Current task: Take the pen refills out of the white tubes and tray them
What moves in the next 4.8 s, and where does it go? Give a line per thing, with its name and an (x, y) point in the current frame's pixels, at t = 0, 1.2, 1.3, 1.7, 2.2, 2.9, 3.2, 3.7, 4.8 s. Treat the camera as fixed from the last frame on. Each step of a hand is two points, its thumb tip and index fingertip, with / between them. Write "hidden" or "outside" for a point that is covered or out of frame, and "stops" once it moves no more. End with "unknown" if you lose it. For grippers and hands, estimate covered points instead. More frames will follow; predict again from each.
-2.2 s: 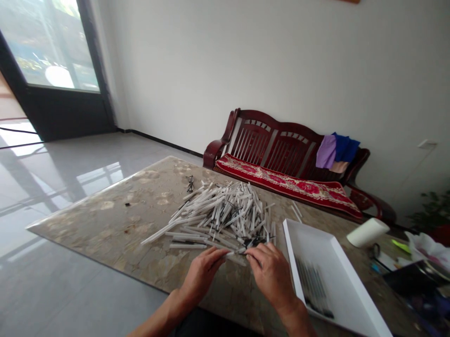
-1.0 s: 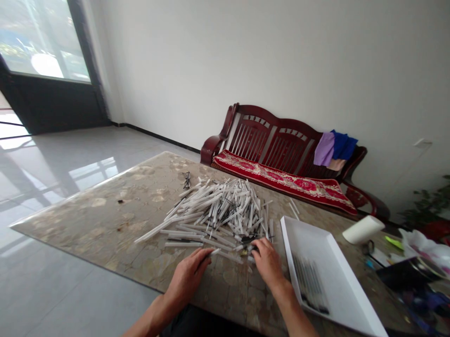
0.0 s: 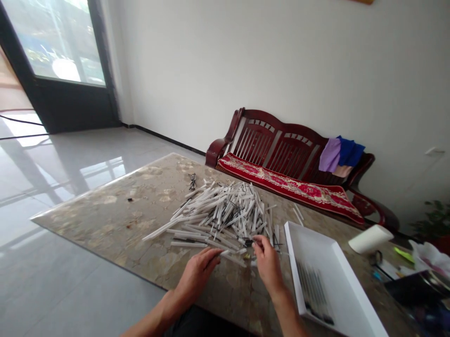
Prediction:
translucent white pen tube: (222, 254) (228, 258) (228, 258) (229, 259) (231, 270) (233, 274) (236, 275) (236, 279) (252, 270)
small dark pen tip: (249, 242) (237, 254) (236, 254) (238, 255) hidden hidden hidden hidden hidden
left hand: (218, 258)/(226, 254) (224, 262)/(231, 261) (225, 262)/(231, 262) (223, 263)/(230, 262) (223, 270)/(227, 273) (225, 276)/(230, 280) (227, 277)/(231, 281) (227, 281)/(230, 289) (242, 248)/(243, 251)
right hand: (252, 243)/(250, 242) (237, 255)/(237, 253) (236, 255)/(237, 254) (237, 256)/(235, 256) (238, 262)/(236, 275) (238, 272)/(238, 280) (241, 270)/(239, 283) (241, 274)/(239, 286) (262, 281)/(256, 286)

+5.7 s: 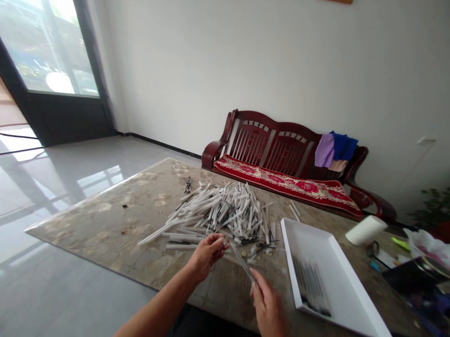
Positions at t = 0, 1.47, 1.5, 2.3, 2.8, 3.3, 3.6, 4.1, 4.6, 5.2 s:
translucent white pen tube: (242, 261) (326, 276) (327, 276) hidden hidden hidden hidden hidden hidden hidden
thin black pen refill: hidden hidden hidden hidden hidden (249, 243) (232, 245) (223, 245) (216, 251) (238, 243)
left hand: (226, 238)/(225, 238) (213, 247)/(214, 243) (212, 247)/(214, 243) (212, 253)/(216, 253) (212, 255)/(218, 254) (213, 253)/(218, 251) (212, 251)/(218, 249) (217, 248)/(221, 243) (219, 239)/(215, 246) (221, 234)/(220, 234)
right hand: (251, 282)/(246, 271) (334, 285)/(326, 281) (337, 287)/(329, 284) (279, 263)/(273, 260) (265, 252)/(259, 255) (249, 244)/(247, 243) (236, 245)/(233, 246) (227, 253)/(224, 253) (223, 259)/(217, 256) (238, 247)/(232, 248)

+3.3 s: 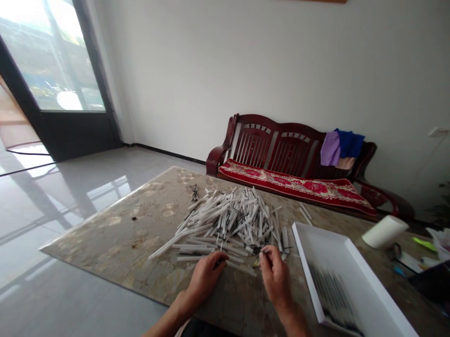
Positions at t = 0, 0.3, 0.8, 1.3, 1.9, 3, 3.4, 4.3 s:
translucent white pen tube: hidden hidden hidden hidden hidden (216, 238) (214, 244) (234, 276)
thin black pen refill: (262, 251) (244, 254) (234, 255) (228, 261) (250, 251) (238, 259) (239, 265) hidden
left hand: (224, 263)/(229, 261) (223, 261)/(229, 258) (229, 258)/(232, 252) (231, 249)/(227, 256) (231, 242)/(230, 242) (223, 238)/(220, 236) (223, 243)/(218, 244) (241, 298)/(241, 302)
right hand: (261, 252)/(260, 252) (249, 254)/(245, 255) (239, 263)/(237, 263) (236, 269)/(230, 267) (251, 256)/(244, 257) (249, 271)/(244, 265) (251, 278)/(244, 271) (254, 262)/(251, 246)

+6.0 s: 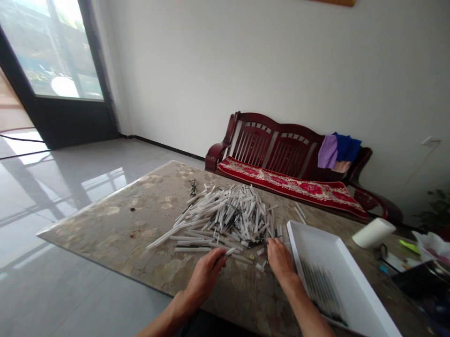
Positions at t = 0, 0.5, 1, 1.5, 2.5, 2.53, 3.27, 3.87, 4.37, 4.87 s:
translucent white pen tube: (226, 254) (231, 257) (231, 260) (233, 266) (237, 273) (237, 273) (241, 279) (250, 284) (274, 264) (278, 266)
left hand: (225, 258)/(230, 260) (227, 264)/(233, 264) (226, 266)/(233, 265) (225, 269)/(230, 273) (228, 274)/(230, 281) (228, 275)/(230, 281) (232, 279)/(231, 286) (242, 284)/(239, 290) (251, 249)/(253, 251) (256, 249)/(259, 250)
right hand: (270, 245)/(264, 245) (241, 251)/(241, 250) (239, 256)/(238, 255) (241, 261)/(239, 268) (244, 264)/(243, 279) (244, 264)/(244, 281) (246, 272)/(246, 292) (256, 275)/(253, 300) (283, 273)/(276, 279) (288, 281)/(280, 278)

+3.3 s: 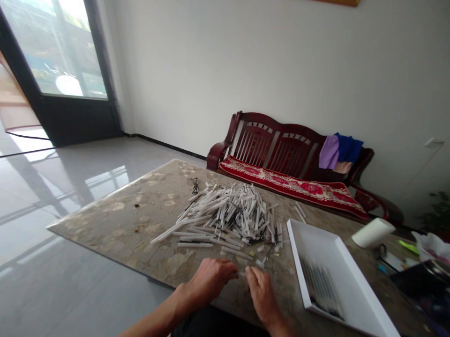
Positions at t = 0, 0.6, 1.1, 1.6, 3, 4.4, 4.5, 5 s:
translucent white pen tube: (241, 273) (250, 278) (273, 260) (277, 262) (247, 273) hidden hidden hidden
left hand: (233, 274)/(231, 280) (242, 279)/(239, 284) (251, 245)/(253, 248) (256, 246)/(259, 247) (233, 262)/(238, 265) (217, 257)/(221, 260) stops
right hand: (246, 266)/(246, 286) (256, 270)/(253, 294) (282, 268)/(275, 275) (286, 276)/(279, 274) (258, 279)/(253, 288) (259, 252)/(254, 251) (251, 247)/(247, 247) (256, 248)/(252, 248)

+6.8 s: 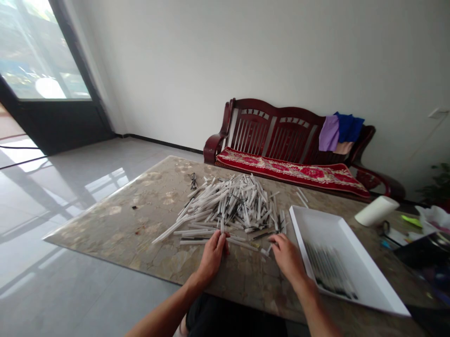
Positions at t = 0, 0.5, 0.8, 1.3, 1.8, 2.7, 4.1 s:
translucent white pen tube: (222, 229) (232, 235) (231, 237) (233, 239) (235, 243) (225, 243) (226, 249)
left hand: (226, 233)/(229, 239) (231, 241)/(234, 238) (232, 242)/(235, 238) (231, 243)/(235, 240) (234, 248)/(239, 246) (225, 246)/(230, 244) (224, 252)/(228, 252)
right hand: (272, 244)/(265, 242) (277, 242)/(271, 246) (279, 243)/(268, 243) (273, 225)/(270, 226) (279, 229)/(277, 227) (275, 251)/(271, 247) (239, 220)/(236, 220)

